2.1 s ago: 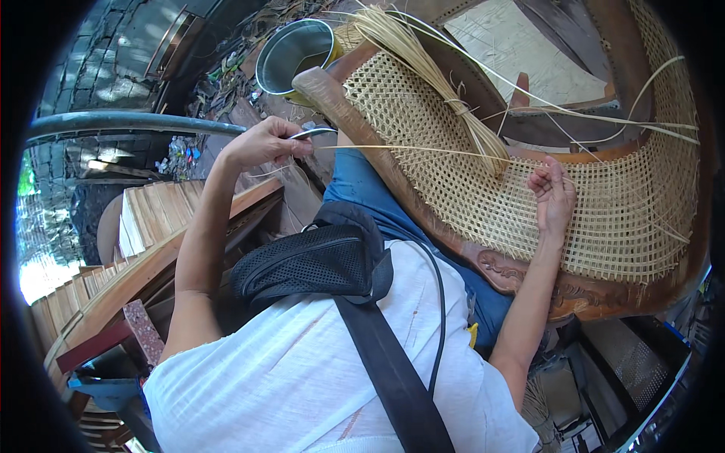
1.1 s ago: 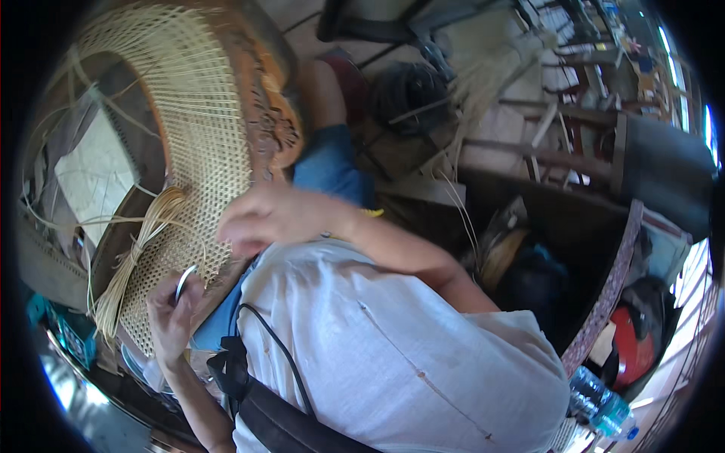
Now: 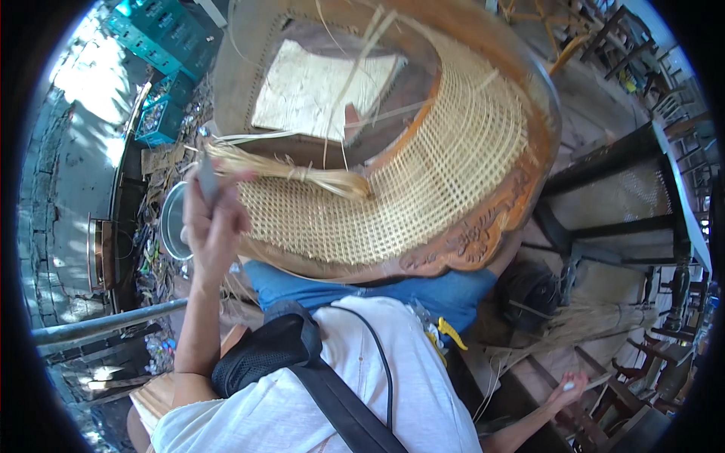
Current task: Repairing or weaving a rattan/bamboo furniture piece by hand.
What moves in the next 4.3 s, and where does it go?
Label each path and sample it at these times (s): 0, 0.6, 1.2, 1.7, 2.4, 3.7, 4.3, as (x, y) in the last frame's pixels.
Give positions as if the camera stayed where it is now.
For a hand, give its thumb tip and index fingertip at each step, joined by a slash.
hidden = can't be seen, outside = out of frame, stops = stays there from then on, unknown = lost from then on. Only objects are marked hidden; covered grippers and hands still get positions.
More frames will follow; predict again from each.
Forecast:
curved metal weaving tool: (207, 176) (283, 249) (383, 240) (408, 255) (446, 255) (457, 253) (309, 240)
long thin rattan strand: hidden (512, 284) (452, 284) (466, 264) (482, 257) (481, 257) (467, 266)
small white wax lump: (569, 386) hidden (630, 293) (514, 293) (459, 276) (480, 264) (587, 271)
left hand: (228, 193)/(220, 161) (283, 264)/(286, 265) (375, 259)/(382, 259) (403, 271)/(404, 272) (446, 263)/(446, 259) (451, 274)/(454, 270) (308, 268)/(309, 266)

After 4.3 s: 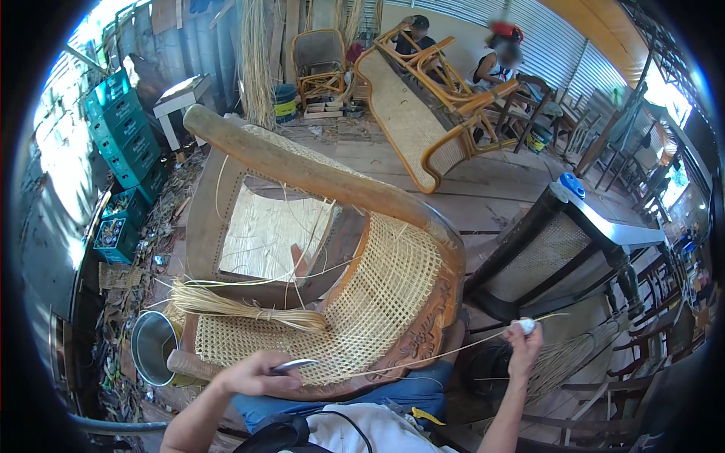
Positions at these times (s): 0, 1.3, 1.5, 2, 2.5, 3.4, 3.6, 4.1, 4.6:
curved metal weaving tool: (292, 365) (176, 351) (169, 347) (347, 372) (135, 321) (264, 338) hidden hidden hidden
long thin rattan strand: (419, 360) (391, 344) (363, 340) (399, 346) (366, 331) (441, 385) (390, 407) (330, 400) (378, 399)
small white wax lump: (524, 326) (550, 291) (478, 316) (450, 321) (536, 290) (551, 376) (558, 425) hidden hidden
left hand: (296, 386)/(296, 384) (181, 361)/(181, 361) (165, 352)/(164, 351) (347, 381)/(345, 378) (131, 326)/(128, 329) (263, 345)/(262, 348) (228, 326)/(222, 325) (259, 340)/(259, 329) (371, 402)/(380, 394)
right hand: (517, 324)/(521, 321) (548, 285)/(550, 284) (468, 321)/(476, 314) (439, 323)/(450, 314) (532, 286)/(537, 282) (546, 370)/(551, 370) (551, 422)/(561, 424) outside (552, 405)/(557, 399)

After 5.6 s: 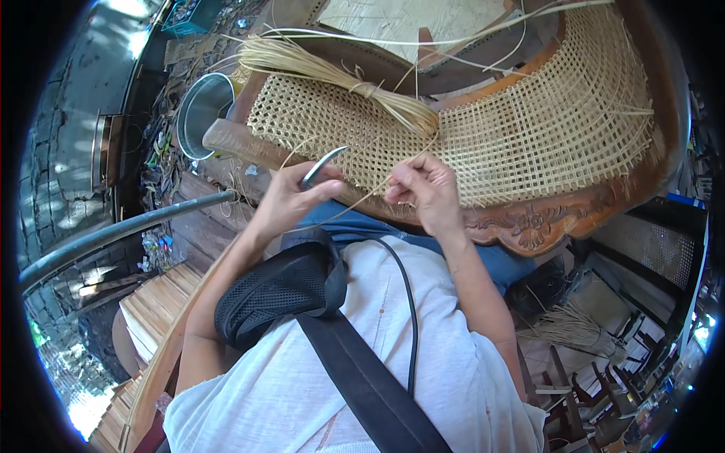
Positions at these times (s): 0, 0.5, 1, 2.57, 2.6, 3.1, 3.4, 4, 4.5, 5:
curved metal weaving tool: (322, 165) (309, 185) (310, 177) (360, 160) (359, 161) (441, 138) (391, 172) (318, 149) (311, 148) (313, 147)
long thin rattan strand: (357, 204) (330, 187) (327, 183) (289, 160) (289, 159) (225, 160) (176, 222) (290, 150) (297, 153) (318, 138)
tied bundle of rattan strands: (344, 82) (333, 72) (332, 38) (340, 37) stops
left hand: (338, 188)/(336, 181) (310, 204)/(312, 206) (316, 193)/(319, 196) (360, 176)/(369, 172) (361, 179)/(370, 174) (270, 164)/(270, 154) (121, 238)/(121, 241) (281, 153)/(272, 153) (286, 156)/(279, 158) (280, 153)/(275, 152)
right hand: (400, 166)/(397, 172) (406, 88)/(412, 84) (425, 47)/(425, 37) (375, 160)/(368, 159) (363, 166)/(355, 164) (449, 122)/(439, 127) (384, 149)/(379, 155) (326, 149)/(333, 147) (320, 145)/(323, 143) (356, 108)/(381, 113)

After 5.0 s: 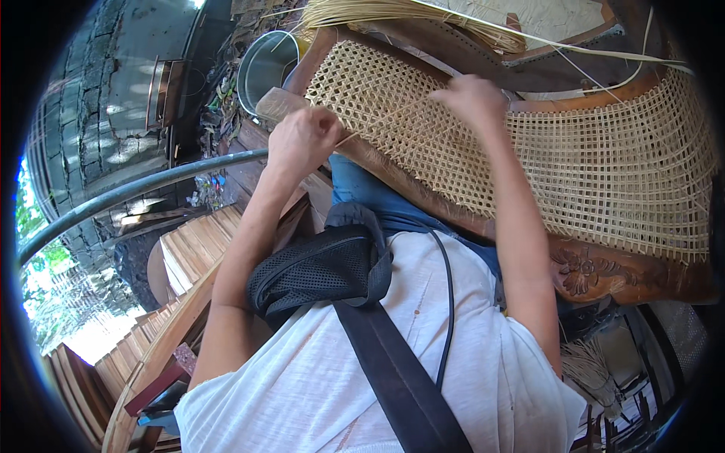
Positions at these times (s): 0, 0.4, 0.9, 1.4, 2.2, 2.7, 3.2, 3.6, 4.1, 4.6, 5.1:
curved metal weaving tool: (376, 127) (378, 125) (381, 124) (382, 123) (385, 121) (387, 119) hidden hidden hidden (401, 117) (400, 116)
long thin rattan strand: (383, 119) (404, 93) (365, 120) (370, 121) (418, 89) (378, 114) (388, 120) (417, 105) (436, 96) (390, 111) (394, 113)
left hand: (339, 129)/(335, 126) (387, 93)/(387, 97) (349, 113)/(345, 113) (363, 119)/(356, 116) (411, 90)/(409, 91) (370, 107)/(364, 108) (381, 117)/(371, 114) (379, 118)/(375, 114) (422, 104)/(415, 108) (383, 103)/(374, 103) (390, 109)/(381, 106)
right hand: (429, 93)/(456, 102) (421, 95)/(441, 106) (394, 121)/(396, 121) (400, 122)/(399, 122) (429, 92)/(452, 98) (405, 120)/(403, 118) (394, 118)/(413, 121) (450, 94)/(471, 105) (457, 92)/(477, 103) (426, 118)/(420, 117) (421, 116)/(417, 116)

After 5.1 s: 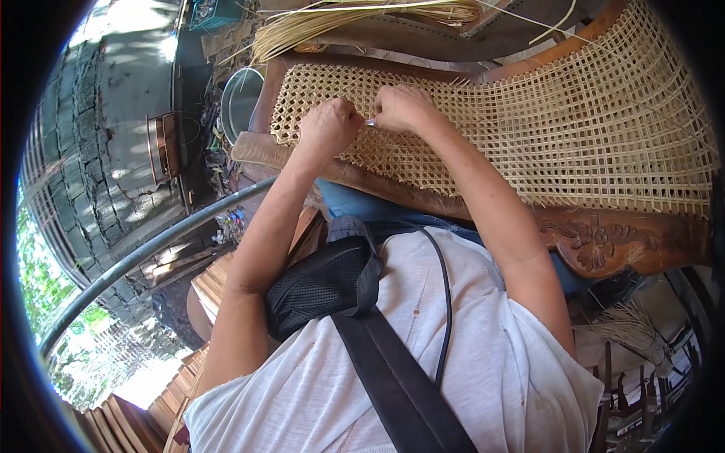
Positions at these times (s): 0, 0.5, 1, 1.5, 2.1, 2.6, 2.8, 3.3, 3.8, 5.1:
curved metal weaving tool: (372, 122) (376, 118) (380, 114) (376, 116) (373, 116) (377, 114) hidden hidden hidden (384, 110)
long thin rattan strand: (365, 121) (389, 100) (366, 112) (371, 115) (367, 116) (373, 116) (372, 114) (400, 93) (426, 71) (373, 108)
left hand: (358, 119)/(350, 117) (360, 118)/(357, 111) (357, 108)/(349, 114) (368, 111)/(358, 111) (356, 111)/(348, 112) (365, 115)/(357, 115) (366, 118)/(362, 117) (384, 103)/(385, 92) (416, 81)/(418, 77) (362, 106)/(355, 108)
right hand: (391, 116)/(390, 117) (416, 82)/(441, 84) (396, 112)/(397, 115) (395, 110)/(392, 111) (393, 109)/(387, 108) (388, 113)/(385, 106) (377, 116)/(393, 107) (407, 85)/(429, 101) (430, 69)/(449, 70) (397, 106)/(395, 103)

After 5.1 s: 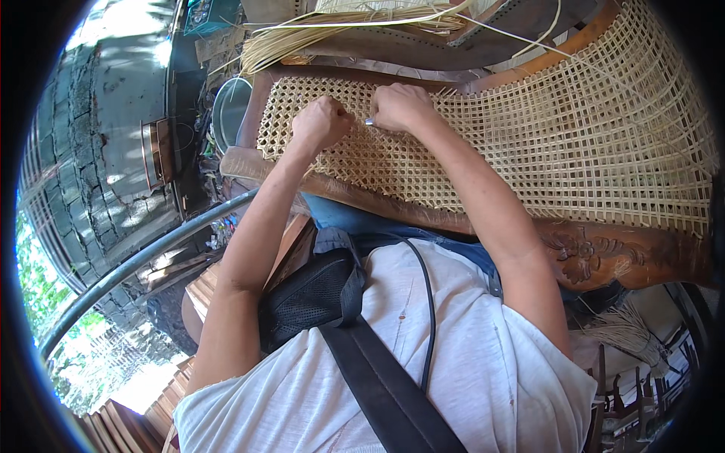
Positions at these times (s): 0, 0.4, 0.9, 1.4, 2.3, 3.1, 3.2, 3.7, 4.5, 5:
curved metal weaving tool: (370, 121) hidden hidden hidden hidden hidden hidden (384, 110) hidden hidden
long thin rattan strand: (359, 120) (370, 121) (400, 90) (391, 78) (366, 117) (405, 83) (406, 77) (374, 109) (386, 105) (395, 83)
left hand: (348, 118)/(341, 120) (359, 124)/(348, 123) (364, 114)/(358, 111) (386, 88)/(383, 90) (356, 115)/(349, 116) (389, 97)/(386, 91) (398, 82)/(398, 83) (363, 105)/(354, 108) (376, 112)/(365, 111) (389, 86)/(381, 90)
right hand: (383, 118)/(381, 114) (378, 121)/(397, 114) (430, 75)/(444, 75) (400, 74)/(428, 83) (387, 109)/(387, 107) (426, 72)/(445, 73) (419, 72)/(441, 74) (403, 100)/(399, 98) (394, 101)/(412, 93) (398, 80)/(418, 78)

